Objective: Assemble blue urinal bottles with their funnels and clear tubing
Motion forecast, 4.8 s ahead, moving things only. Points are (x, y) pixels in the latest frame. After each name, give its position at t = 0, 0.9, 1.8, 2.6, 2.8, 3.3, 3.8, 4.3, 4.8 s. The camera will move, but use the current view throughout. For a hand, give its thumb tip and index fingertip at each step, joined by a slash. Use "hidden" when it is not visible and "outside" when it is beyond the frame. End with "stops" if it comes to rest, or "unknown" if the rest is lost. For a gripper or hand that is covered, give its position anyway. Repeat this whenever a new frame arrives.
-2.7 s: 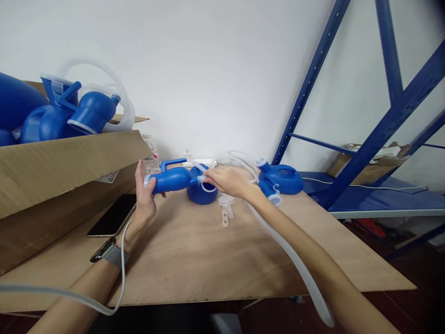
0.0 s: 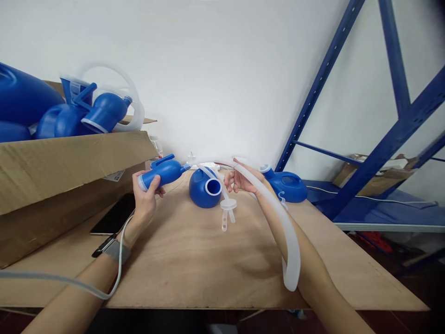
blue funnel with handle: (163, 173) (160, 172) (162, 173) (163, 173) (163, 173) (165, 176) (172, 178) stops
clear tubing with white cap: (286, 223) (284, 210) (291, 211) (286, 212) (289, 215) (294, 214) (314, 230) (318, 234) (310, 230)
left hand: (159, 174)/(147, 174) (157, 174)/(146, 174) (157, 174)/(148, 175) (157, 175)/(149, 176) (157, 175)/(149, 175) (160, 176)/(150, 175) (166, 180)/(160, 178) (166, 181)/(161, 178) (163, 179)/(157, 178)
right hand: (230, 155)/(222, 175) (231, 153)/(227, 158) (224, 173)/(224, 170) (229, 157)/(227, 163) (228, 159)/(228, 162) (230, 163)/(228, 161) (200, 173)/(200, 178) (197, 178)/(200, 187) (195, 175)/(194, 173)

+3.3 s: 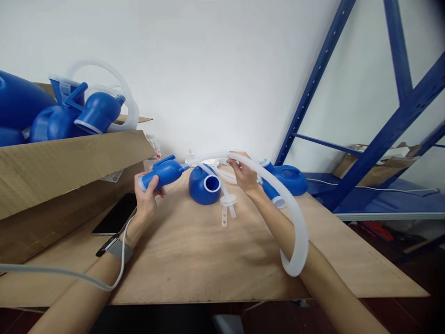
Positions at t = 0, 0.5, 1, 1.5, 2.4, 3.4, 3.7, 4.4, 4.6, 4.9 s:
blue funnel with handle: (163, 174) (170, 177) stops
clear tubing with white cap: (293, 208) (313, 223) (317, 227) (309, 223) (310, 226) (305, 226) (308, 227) (303, 231) (301, 232) (298, 234)
left hand: (158, 175)/(148, 175) (164, 179)/(158, 177) (164, 180)/(159, 177) (161, 178)/(156, 177) (162, 179)/(157, 177) (163, 179)/(158, 178) (163, 179)/(159, 178) (169, 180)/(159, 177) stops
right hand: (228, 159)/(226, 157) (198, 170)/(198, 175) (195, 176)/(198, 184) (192, 172)/(192, 171) (194, 172)/(199, 180) (194, 172)/(203, 182) (195, 172)/(205, 181) (194, 168)/(205, 177) (192, 171)/(203, 179) (189, 176)/(202, 184)

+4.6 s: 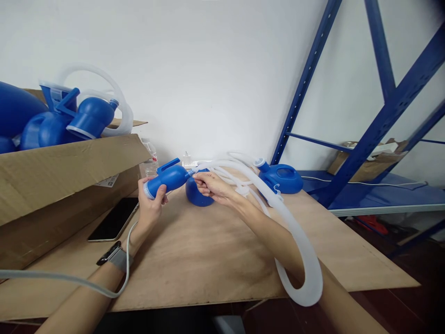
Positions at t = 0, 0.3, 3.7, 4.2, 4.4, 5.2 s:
blue funnel with handle: (167, 180) (168, 180) hidden (180, 191) (177, 186) (161, 180)
clear tubing with white cap: (296, 229) (292, 231) (291, 244) (301, 248) (292, 253) (272, 267)
right hand: (188, 173)/(199, 181) (185, 178)/(198, 185) (199, 166)/(202, 187) (206, 209)/(206, 204) (200, 200)/(208, 201) (188, 202)/(189, 187)

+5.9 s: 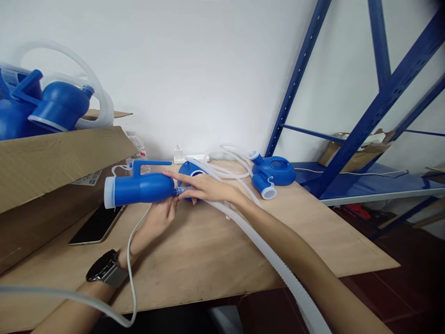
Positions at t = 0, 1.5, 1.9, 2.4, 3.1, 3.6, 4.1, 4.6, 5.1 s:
blue funnel with handle: (142, 188) (139, 172) (157, 188) (157, 186) (164, 191) (167, 191) (169, 192) (167, 189) (167, 189)
clear tubing with white cap: (271, 256) (257, 256) (201, 269) (179, 271) (272, 268) (271, 265) (280, 271) (275, 274) (276, 270)
left hand: (175, 198)/(179, 204) (141, 171)/(156, 172) (158, 184)/(167, 191) (157, 185)/(163, 190) (160, 185)/(163, 188) (161, 190)/(163, 190) (163, 191)/(163, 190) (160, 184)/(156, 179) (194, 173)/(197, 166)
right hand: (179, 198)/(161, 171) (189, 183)/(179, 181) (213, 193)/(199, 163) (215, 186)/(207, 158) (195, 173)/(192, 164) (199, 173)/(194, 161) (197, 173)/(189, 160) (191, 186)/(195, 156) (196, 181)/(189, 163)

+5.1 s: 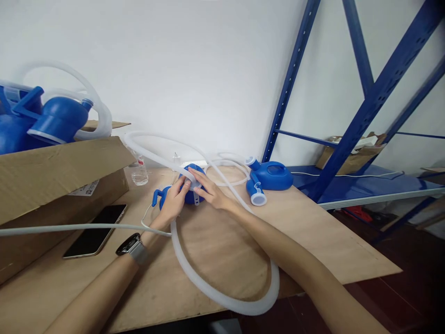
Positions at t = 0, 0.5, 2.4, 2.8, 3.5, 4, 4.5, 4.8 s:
clear tubing with white cap: (275, 278) (274, 278) (261, 268) (264, 266) (261, 262) (262, 262) (266, 263) (266, 264)
blue urinal bottle: (194, 186) (194, 183) (195, 194) (199, 194) (205, 198) (208, 203) stops
left hand: (190, 180)/(194, 173) (187, 181)/(192, 174) (184, 179)/(181, 180) (183, 180)/(179, 183) (182, 174)/(185, 174) (186, 177)/(175, 176) (185, 181)/(171, 180) (184, 181)/(169, 179)
right hand: (193, 188)/(186, 171) (190, 192)/(186, 172) (191, 195)/(186, 180) (195, 199)/(196, 170) (190, 193)/(199, 181) (189, 184)/(205, 190) stops

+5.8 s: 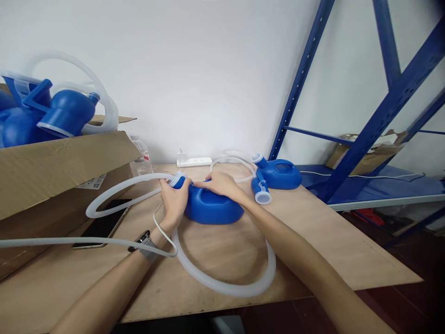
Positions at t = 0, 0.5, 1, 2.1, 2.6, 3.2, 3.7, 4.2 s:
clear tubing with white cap: (271, 264) (270, 263) (269, 265) (263, 259) (265, 256) (265, 252) (264, 241) (262, 241)
blue urinal bottle: (214, 205) (213, 204) (214, 206) (212, 206) (213, 205) (217, 202) stops
left hand: (188, 177)/(174, 177) (188, 178)/(171, 175) (189, 177)/(170, 174) (188, 179)/(170, 179) (183, 184)/(174, 185) (181, 181)/(183, 178) (186, 181)/(189, 176) (184, 179)/(184, 178)
right hand: (192, 182)/(209, 191) (192, 181)/(208, 190) (191, 181)/(207, 189) (190, 181)/(206, 186) (192, 180)/(207, 188) (196, 178)/(212, 186) (202, 176)/(216, 182) (199, 178)/(214, 184)

